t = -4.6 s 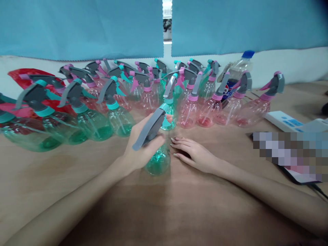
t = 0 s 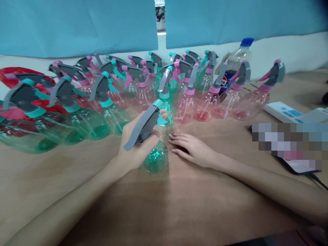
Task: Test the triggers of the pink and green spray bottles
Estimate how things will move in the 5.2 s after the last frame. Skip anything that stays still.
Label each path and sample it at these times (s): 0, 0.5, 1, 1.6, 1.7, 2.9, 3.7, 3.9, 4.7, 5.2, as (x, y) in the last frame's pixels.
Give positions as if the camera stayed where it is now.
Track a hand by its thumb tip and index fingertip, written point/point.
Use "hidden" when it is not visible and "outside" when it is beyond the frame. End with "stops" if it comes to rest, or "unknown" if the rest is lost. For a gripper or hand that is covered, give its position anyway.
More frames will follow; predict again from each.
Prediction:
left hand: (157, 132)/(165, 115) (158, 133)/(165, 112) (158, 133)/(167, 120) (157, 134)/(162, 127) (157, 134)/(163, 127) (160, 133)/(166, 115) (159, 134)/(166, 115) (159, 133)/(167, 115) (158, 132)/(157, 130) (158, 135)/(163, 131)

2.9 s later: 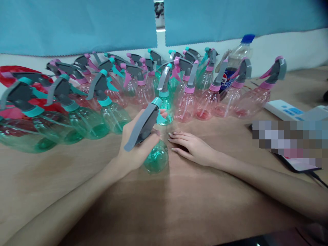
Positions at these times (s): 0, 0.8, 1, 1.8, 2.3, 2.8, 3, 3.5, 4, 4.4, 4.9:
left hand: (160, 132)/(166, 113) (158, 133)/(165, 113) (159, 132)/(166, 113) (158, 131)/(156, 129) (158, 134)/(162, 130) (159, 132)/(162, 135) (159, 131)/(161, 134) (161, 128)/(163, 121) (161, 130)/(165, 113) (161, 131)/(166, 115) (160, 132)/(165, 116)

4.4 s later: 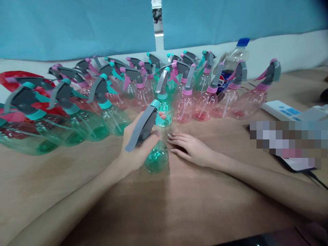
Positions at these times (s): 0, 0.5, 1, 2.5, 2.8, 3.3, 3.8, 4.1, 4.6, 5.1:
green spray bottle with grey and teal trigger: (153, 146) (152, 145) (152, 148) (152, 148) (153, 148) (153, 149) (151, 152) (143, 152) (134, 126) (135, 112)
left hand: (159, 133)/(164, 117) (158, 133)/(163, 118) (159, 136)/(167, 122) (161, 137)/(164, 114) (162, 134)/(162, 113) (163, 134)/(155, 113) (165, 142)/(154, 119) (137, 160)/(133, 139) (128, 163)/(132, 153) (126, 163)/(131, 158)
right hand: (172, 151)/(166, 144) (172, 151)/(166, 144) (172, 151)/(166, 144) (173, 151)/(166, 144) (173, 151)/(166, 144) (173, 154)/(166, 143) (160, 176)/(157, 137) (139, 171)/(144, 138) (128, 136)/(134, 118) (129, 120)/(137, 100)

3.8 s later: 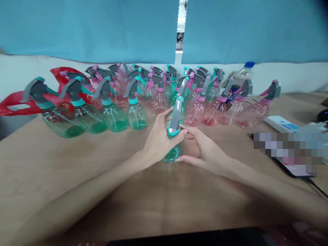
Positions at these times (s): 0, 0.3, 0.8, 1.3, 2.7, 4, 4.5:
green spray bottle with grey and teal trigger: (173, 139) (168, 138) (158, 119) (156, 109) (156, 106) stops
green spray bottle with grey and teal trigger: (181, 96) (181, 96) (181, 96) (181, 96) (181, 96) (180, 111) (184, 137)
left hand: (184, 133)/(176, 114) (157, 147)/(154, 130) (145, 152)/(149, 144) (143, 151)/(148, 147) (152, 144)/(157, 142) (163, 132)/(166, 131) (195, 131)/(189, 109)
right hand: (178, 160)/(179, 127) (161, 153)/(166, 128) (150, 127)/(155, 113) (150, 115)/(157, 100) (179, 114)/(185, 102) (174, 120)/(179, 109) (175, 153)/(182, 130)

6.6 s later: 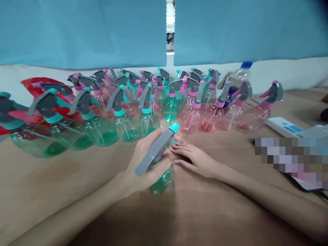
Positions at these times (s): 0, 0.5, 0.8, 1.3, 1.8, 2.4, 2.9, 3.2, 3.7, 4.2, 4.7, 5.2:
left hand: (170, 156)/(174, 149) (169, 153)/(172, 146) (172, 154)/(173, 147) (172, 152)/(174, 146) (171, 151)/(174, 142) (170, 155)/(176, 144) (167, 155)/(173, 151) (164, 158)/(169, 156) (168, 156)/(173, 145) stops

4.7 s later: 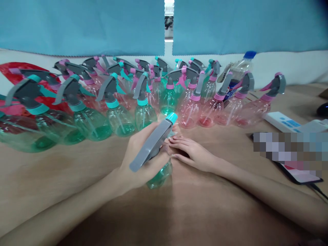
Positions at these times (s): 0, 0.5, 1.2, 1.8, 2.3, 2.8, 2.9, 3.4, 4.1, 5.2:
green spray bottle with grey and teal trigger: (156, 159) (156, 159) (157, 159) (161, 160) (160, 161) (159, 162) (159, 161) (159, 160) (155, 147) (154, 146)
left hand: (167, 149)/(171, 139) (169, 146)/(170, 140) (169, 146)/(172, 134) (168, 153)/(174, 131) (168, 154)/(174, 138) (168, 152)/(172, 140) (168, 152)/(173, 139) (169, 152)/(172, 129) (169, 138)/(175, 125) (173, 139)/(175, 124)

